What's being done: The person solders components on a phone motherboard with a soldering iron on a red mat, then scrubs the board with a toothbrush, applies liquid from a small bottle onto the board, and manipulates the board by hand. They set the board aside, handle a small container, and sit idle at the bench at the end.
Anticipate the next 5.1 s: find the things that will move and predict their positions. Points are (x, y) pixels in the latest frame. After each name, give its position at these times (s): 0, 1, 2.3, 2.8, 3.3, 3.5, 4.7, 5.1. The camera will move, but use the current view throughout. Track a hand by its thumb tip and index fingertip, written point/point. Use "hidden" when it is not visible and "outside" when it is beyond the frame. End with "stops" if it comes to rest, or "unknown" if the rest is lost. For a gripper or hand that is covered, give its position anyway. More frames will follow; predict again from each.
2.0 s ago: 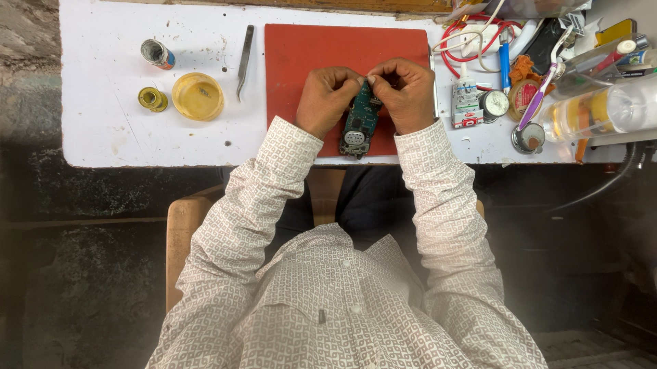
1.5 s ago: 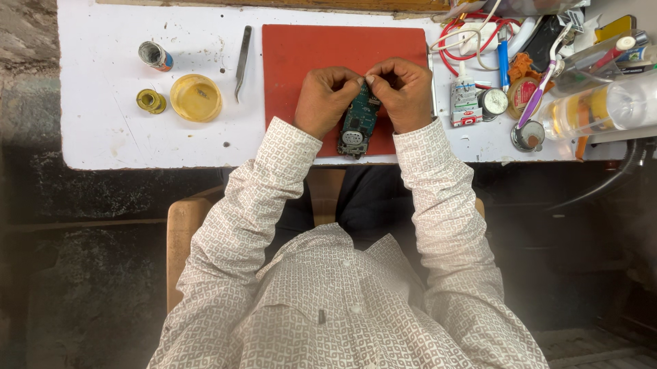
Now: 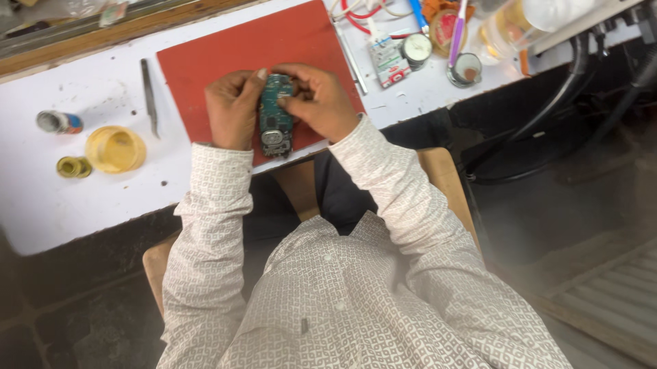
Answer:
green phone motherboard: (275, 115) (238, 120) (243, 139) stops
left hand: (262, 72)/(269, 81) (253, 126)/(236, 88) (241, 115)/(220, 85) (232, 109)/(210, 82) (150, 142)/(131, 137) (109, 192)/(84, 188) (180, 160)/(79, 166) (186, 157)/(108, 147)
right hand: (280, 102)/(274, 70) (325, 109)/(339, 66) unknown

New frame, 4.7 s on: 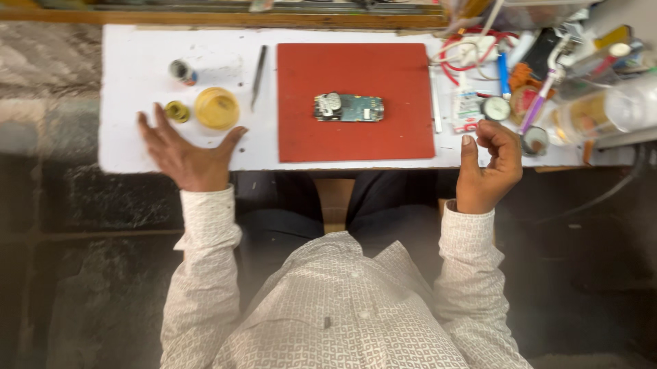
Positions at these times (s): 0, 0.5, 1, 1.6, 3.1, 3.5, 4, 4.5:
round yellow flux tub: (217, 109) (217, 109) (245, 110) (321, 108) (333, 114) (375, 110) (535, 62) (538, 67)
yellow tub lid with red label: (527, 104) (527, 104) (525, 103) (523, 102) (338, 112) (382, 109) (539, 55) (545, 60)
left hand: (239, 132)/(157, 105) (247, 131)/(189, 97) (267, 127)/(209, 91) (333, 131)/(294, 84) (334, 140)/(314, 93) (346, 144)/(326, 97) (329, 133)/(319, 112) (203, 118)/(160, 101)
right hand: (468, 137)/(483, 128) (548, 143)/(563, 138) (514, 122)/(523, 78) (517, 135)/(521, 83) (326, 141)/(333, 96) (367, 129)/(383, 90) (523, 74)/(542, 48) (500, 96)/(517, 84)

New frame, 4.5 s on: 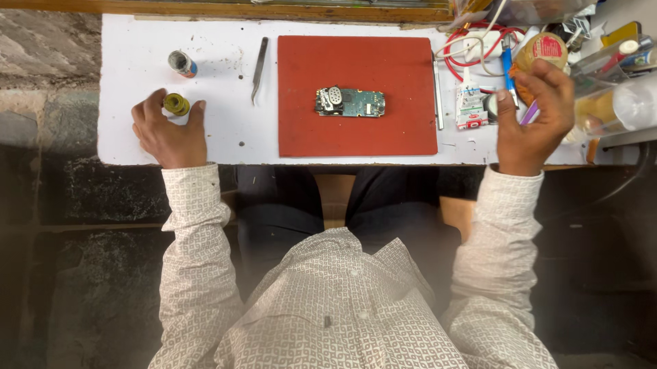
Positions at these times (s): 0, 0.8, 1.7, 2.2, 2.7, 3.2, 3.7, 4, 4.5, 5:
small cylindrical container with blue and orange label: (182, 64) (177, 67) (265, 107) (351, 126) (351, 128) (352, 127) (363, 124) (372, 125) stops
small white cap: hidden hidden hidden hidden hidden hidden hidden (466, 130) (410, 125) (380, 124)
left hand: (201, 109)/(158, 91) (189, 74)/(160, 53) (268, 112)/(244, 92) (345, 140)/(339, 111) (346, 142)/(343, 116) (351, 143)/(347, 113) (365, 142)/(362, 111) (377, 143)/(376, 111) (376, 144)/(375, 111) (377, 138)/(380, 108)
right hand: (501, 89)/(519, 77) (469, 150)/(482, 136) (508, 146)/(530, 134) (546, 80)/(557, 71) (537, 77)/(560, 59) (565, 59)/(568, 65) (570, 96)/(578, 101) (453, 142)/(479, 124) (399, 136)/(411, 126) (380, 133)/(383, 110)

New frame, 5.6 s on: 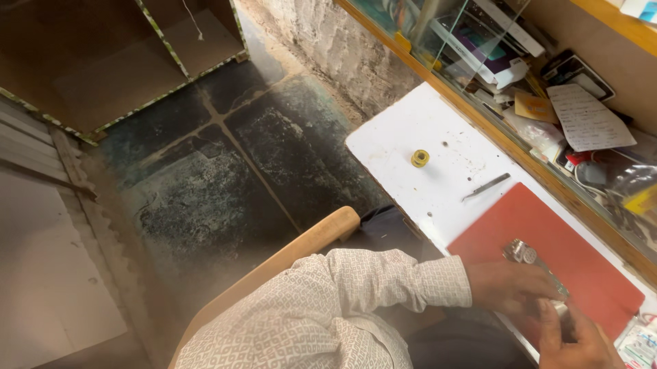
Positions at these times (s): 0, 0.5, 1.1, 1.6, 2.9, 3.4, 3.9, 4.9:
green phone motherboard: (532, 262) (532, 262) (532, 262) (532, 262) (532, 262) (532, 262) (532, 262) (593, 291)
small cylindrical container with blue and orange label: (554, 307) (553, 306) (556, 294) (556, 287) hidden hidden hidden hidden
small white cap: (558, 309) (558, 310) (563, 301) (564, 292) hidden hidden hidden hidden
left hand: (536, 314)/(563, 301) (539, 314)/(565, 300) (546, 305)/(576, 280) (557, 301)/(589, 275) (505, 318)/(516, 305) (505, 320)/(511, 308) (505, 303)/(507, 298) (457, 206)/(454, 190)
right hand: (543, 313)/(562, 307) (546, 303)/(579, 295) (545, 275)/(562, 273) (538, 248)/(556, 245) unknown

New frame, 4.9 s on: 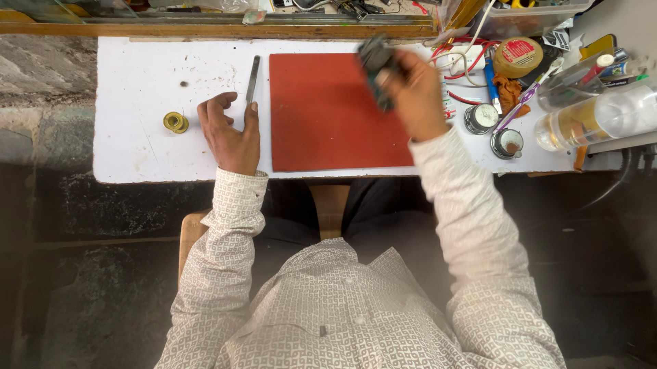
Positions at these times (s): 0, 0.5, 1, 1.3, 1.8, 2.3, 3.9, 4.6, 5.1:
curved metal tweezers: (251, 85) (251, 85) (255, 89) (368, 135) hidden hidden hidden hidden hidden
small yellow wire spool: (176, 123) (176, 123) (176, 123) (176, 123) (176, 123) (191, 117) hidden hidden hidden
left hand: (253, 107)/(234, 97) (253, 110)/(233, 99) (252, 109)/(248, 114) (355, 178)/(340, 155) (175, 136)/(141, 118) (199, 123)/(187, 115) (316, 149)/(318, 140) stops

